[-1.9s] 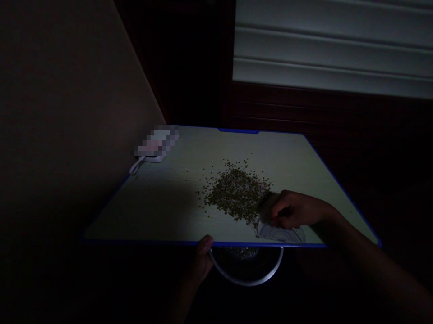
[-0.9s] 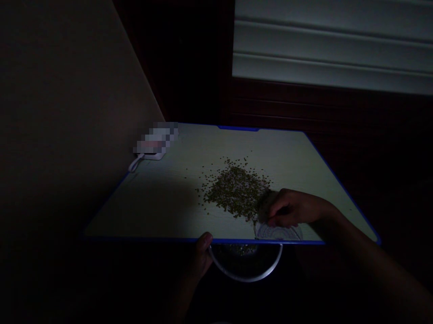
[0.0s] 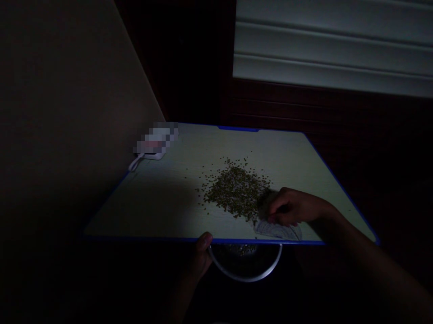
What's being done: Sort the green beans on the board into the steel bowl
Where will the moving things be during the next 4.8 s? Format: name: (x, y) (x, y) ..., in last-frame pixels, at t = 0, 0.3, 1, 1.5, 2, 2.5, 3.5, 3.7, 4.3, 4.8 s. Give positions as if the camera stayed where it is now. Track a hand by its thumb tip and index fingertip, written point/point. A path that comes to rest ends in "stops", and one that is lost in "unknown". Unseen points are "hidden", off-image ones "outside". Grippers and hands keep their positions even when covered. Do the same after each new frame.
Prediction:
clear plastic protractor: (277, 229) (277, 231) (276, 231) (275, 203) (279, 163) (274, 179) (268, 197) (273, 193) (277, 202) (285, 219)
left hand: (212, 235)/(211, 244) (212, 234)/(213, 243) (212, 234)/(213, 242) (212, 234)/(215, 241) (212, 234)/(213, 242) (213, 229)/(220, 229) (224, 231)/(228, 231) (219, 229)/(224, 228) (219, 231)/(221, 237) (217, 235)/(215, 245)
right hand: (270, 223)/(278, 227) (269, 225)/(277, 229) (270, 229)/(275, 232) (277, 194)/(278, 202) (294, 170)/(287, 160) (285, 182)/(276, 173) (278, 204)/(266, 193) (288, 200)/(278, 187) (297, 206)/(288, 199) (302, 219)/(292, 218)

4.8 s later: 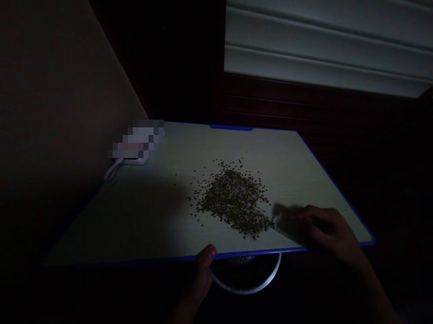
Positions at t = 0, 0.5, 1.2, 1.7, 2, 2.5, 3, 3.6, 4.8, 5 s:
clear plastic protractor: (286, 224) (280, 211) (284, 217) (281, 228) (282, 230) (279, 226) (279, 230) (277, 233) (273, 238) (274, 241)
right hand: (303, 224)/(293, 223) (303, 213)/(292, 208) (298, 218)/(285, 213) (294, 226)/(281, 220) (295, 228)/(283, 224) (293, 227)/(277, 218) (290, 227)/(273, 217) (288, 232)/(281, 224) (283, 237)/(281, 235) (283, 239)/(279, 234)

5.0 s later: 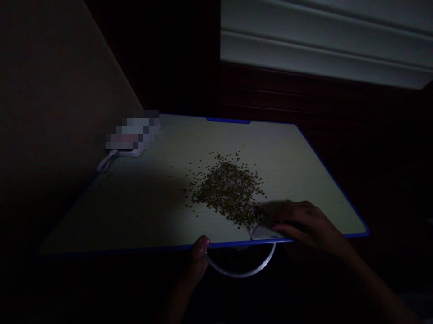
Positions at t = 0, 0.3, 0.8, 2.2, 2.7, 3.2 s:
clear plastic protractor: (267, 230) (267, 231) (273, 219) (272, 222) (271, 226) (271, 228)
right hand: (275, 228)/(271, 224) (277, 231)/(271, 227) (287, 216)/(282, 214) (285, 218)/(282, 217) (285, 223)/(282, 222) (285, 225)/(282, 224)

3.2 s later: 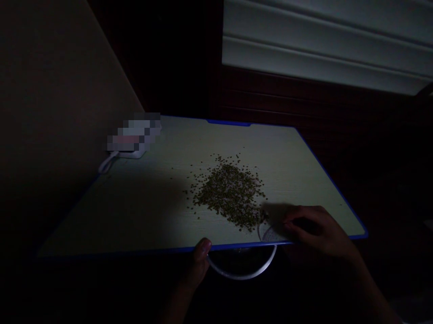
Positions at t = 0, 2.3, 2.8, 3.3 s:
clear plastic protractor: (272, 230) (277, 228) (273, 229) (276, 209)
right hand: (286, 227)/(283, 226) (289, 220)/(286, 221) (286, 222)/(285, 224) (294, 208)/(292, 207)

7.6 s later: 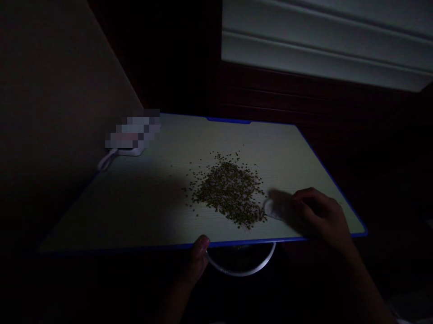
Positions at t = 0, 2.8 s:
clear plastic protractor: (278, 208) (273, 225)
right hand: (294, 202)/(293, 203) (288, 220)/(285, 223)

